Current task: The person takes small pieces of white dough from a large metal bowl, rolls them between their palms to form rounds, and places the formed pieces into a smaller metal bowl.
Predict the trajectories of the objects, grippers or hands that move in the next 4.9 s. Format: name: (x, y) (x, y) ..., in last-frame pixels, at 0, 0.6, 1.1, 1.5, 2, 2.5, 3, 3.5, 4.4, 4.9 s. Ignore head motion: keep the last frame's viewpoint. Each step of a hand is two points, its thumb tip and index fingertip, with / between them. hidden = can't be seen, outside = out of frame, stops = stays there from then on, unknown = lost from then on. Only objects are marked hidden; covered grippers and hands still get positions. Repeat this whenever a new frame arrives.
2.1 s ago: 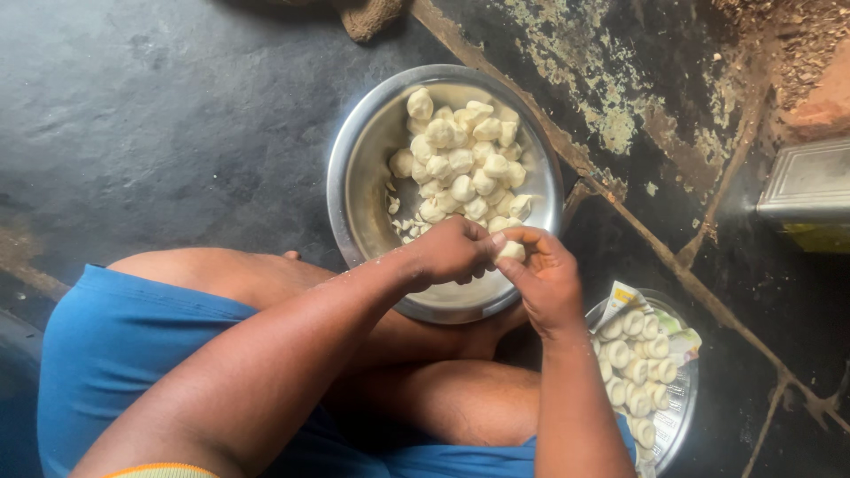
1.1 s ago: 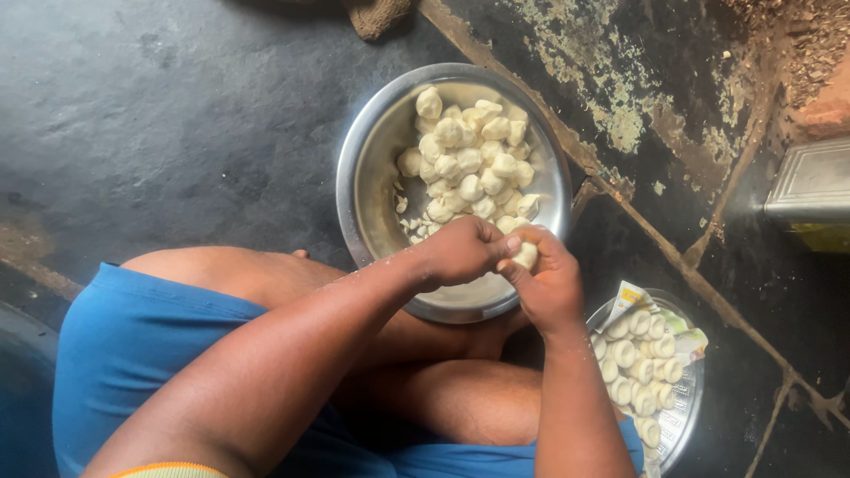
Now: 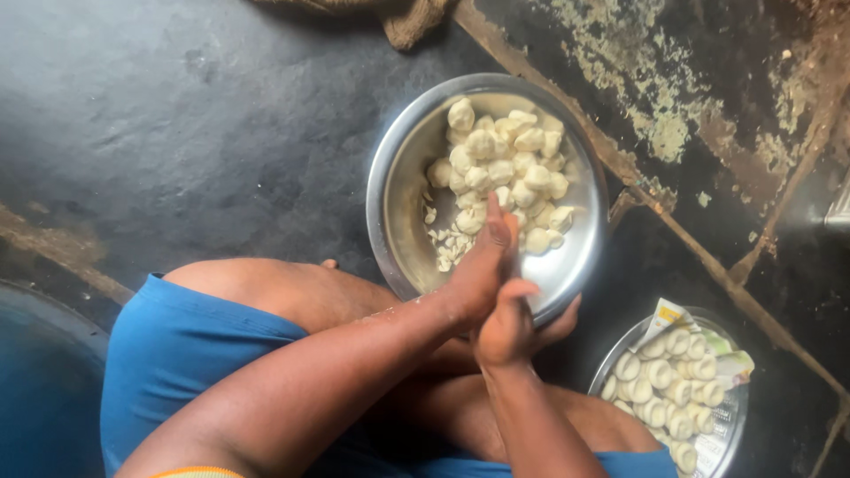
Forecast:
white dough piece: hidden hidden hidden (486, 309) (495, 298) (493, 303) (502, 249) (491, 253) (494, 312) (486, 288)
left hand: (492, 225)/(496, 207) (512, 234)/(499, 204) (504, 227)/(488, 194) (502, 226)/(481, 195) (498, 229)/(477, 194) (511, 235)/(489, 197) (483, 214)/(512, 244) (461, 196)/(479, 209) (511, 247)/(510, 262) (490, 211)/(476, 206)
right hand: (568, 256)/(536, 206) (560, 285)/(553, 230) (568, 258)/(525, 223) (581, 273)/(547, 214) (569, 270)/(540, 206) (551, 247)/(540, 223) (533, 253)/(545, 216) (492, 265)/(497, 234) (534, 275)/(526, 219) (506, 293)/(502, 275)

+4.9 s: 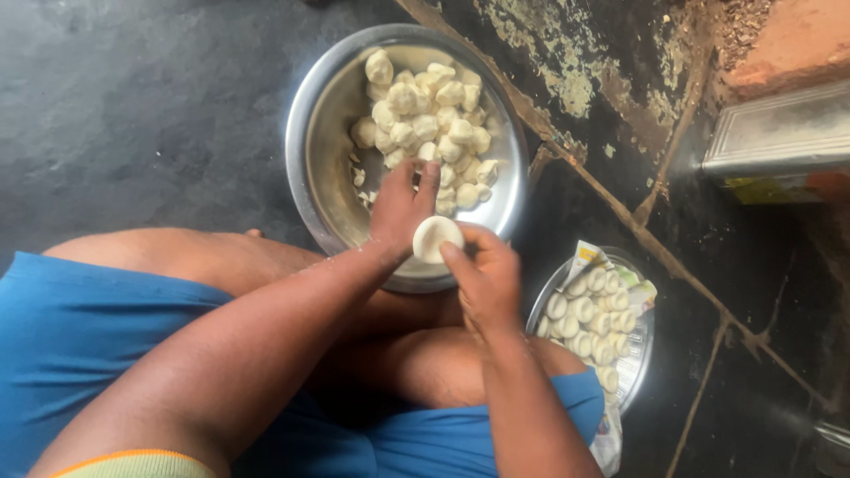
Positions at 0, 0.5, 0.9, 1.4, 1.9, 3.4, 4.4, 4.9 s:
white dough piece: (436, 239) (617, 313) hidden hidden hidden hidden hidden hidden
white dough piece: (466, 197) (466, 197) (466, 197) (466, 197) (465, 202) hidden (438, 252) (447, 245)
left hand: (434, 165)/(421, 164) (445, 184)/(426, 186) (448, 189)/(428, 193) (439, 148)/(429, 154) (443, 161)/(431, 170) (444, 182)/(466, 185) (435, 179)/(421, 155) (441, 180)/(425, 161)
right hand: (455, 241)/(451, 226) (610, 313)/(624, 308) (609, 302)/(612, 299) (515, 224)/(519, 205) (465, 214)/(475, 210) (470, 201)/(476, 170) (492, 209)/(470, 160) (501, 214)/(488, 161)

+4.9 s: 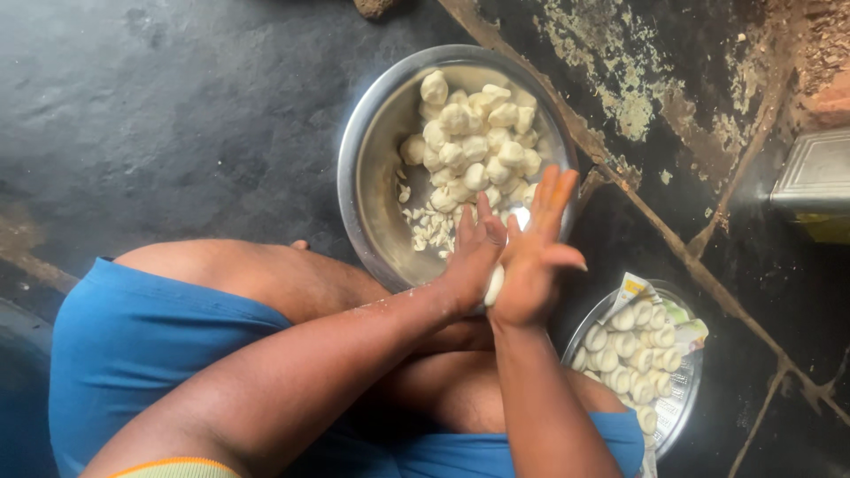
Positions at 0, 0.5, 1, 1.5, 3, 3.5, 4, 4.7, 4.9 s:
white dough piece: (494, 284) (499, 282) (505, 280) (501, 218) (472, 270) (700, 390) (691, 372) hidden hidden
left hand: (495, 217)/(477, 190) (505, 215)/(480, 186) (512, 208)/(501, 174) (484, 191)/(501, 222) (487, 204)/(479, 204) (480, 215)/(462, 215) (485, 229)/(463, 229) (486, 178)/(475, 177) (487, 181)/(476, 185)
right hand: (560, 266)/(547, 202) (574, 264)/(530, 195) (583, 261)/(571, 208) (498, 241)/(515, 214) (495, 280)/(485, 266) (701, 405)/(720, 404) (701, 397)/(697, 400) (537, 264)/(545, 253) (478, 247)/(489, 246)

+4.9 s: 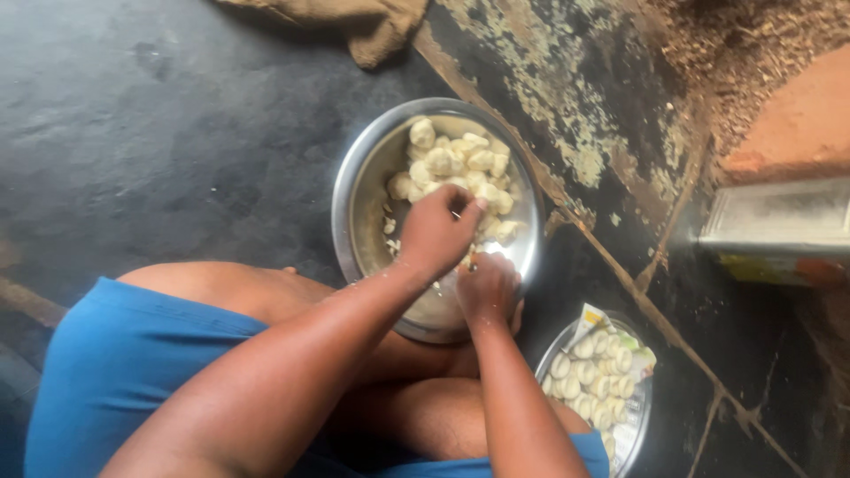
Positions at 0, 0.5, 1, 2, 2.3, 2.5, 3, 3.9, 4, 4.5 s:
left hand: (482, 202)/(469, 206) (486, 213)/(473, 218) (488, 222)/(472, 228) (489, 228)/(472, 229) (490, 217)/(472, 219) (490, 214)/(473, 218) (490, 217)/(474, 219) (520, 266)/(503, 286) (516, 259)/(501, 279) (480, 219)/(495, 223)
right hand: (463, 264)/(473, 263) (462, 250)/(467, 258) (501, 265)/(502, 263) (491, 259)/(495, 259) (469, 271)/(474, 269) (461, 268)/(468, 263) (468, 253)/(473, 252) (502, 288)/(511, 267) (511, 284)/(515, 270) (514, 269)/(504, 227)

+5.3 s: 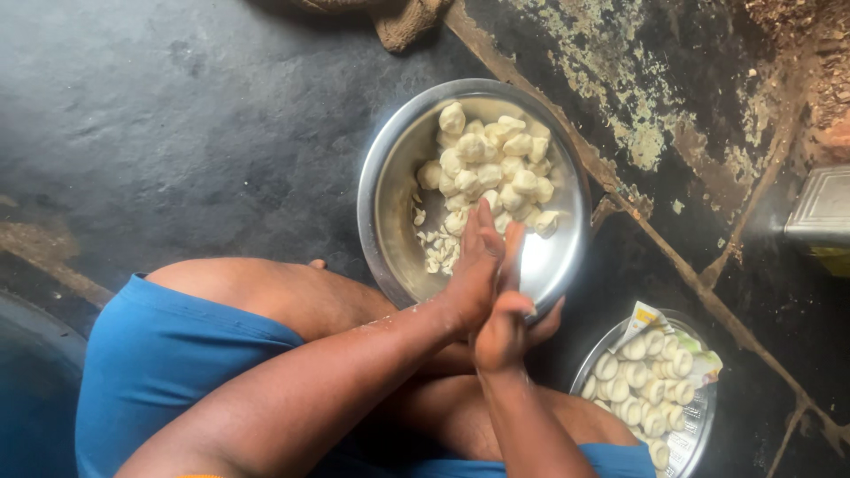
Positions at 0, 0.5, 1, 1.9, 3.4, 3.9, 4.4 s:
white dough piece: hidden (494, 317) (507, 306) (520, 260) (476, 319) (527, 362) outside
left hand: (497, 238)/(485, 204) (501, 243)/(484, 211) (519, 251)/(484, 210) (506, 226)/(525, 268) (510, 262)/(509, 262) (480, 254)/(458, 248) (467, 265)/(448, 260)
right hand: (556, 277)/(548, 225) (562, 304)/(540, 220) (593, 289)/(555, 213) (548, 264)/(562, 227) (525, 286)/(522, 241) (536, 381)/(550, 364) outside

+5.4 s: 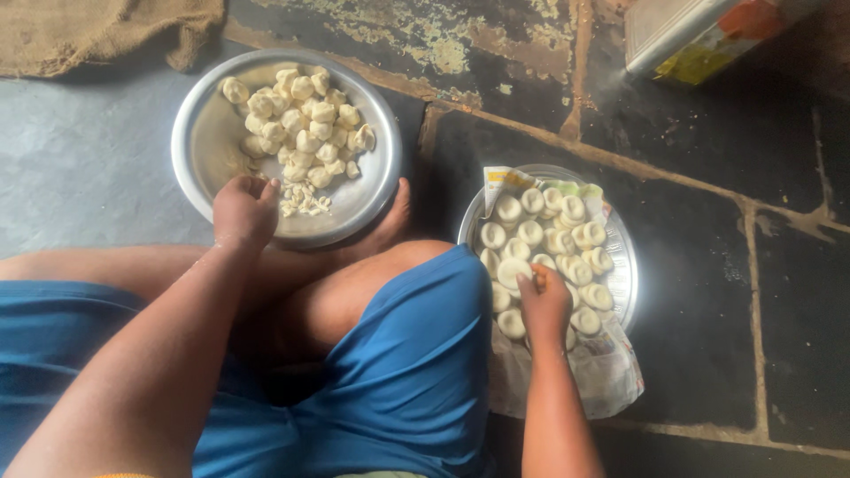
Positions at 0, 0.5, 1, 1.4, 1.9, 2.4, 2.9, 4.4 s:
white dough piece: hidden hidden hidden (268, 83) (293, 82) (260, 115) (321, 102) (215, 106)
left hand: (275, 183)/(264, 189) (331, 139)/(309, 105) unknown
right hand: (516, 276)/(528, 266) (536, 266)/(541, 261) (314, 82)/(321, 66) (271, 105)/(280, 81) (285, 90)/(295, 68) (246, 132)/(246, 108) (315, 88)/(311, 95) (185, 14)/(216, 11)

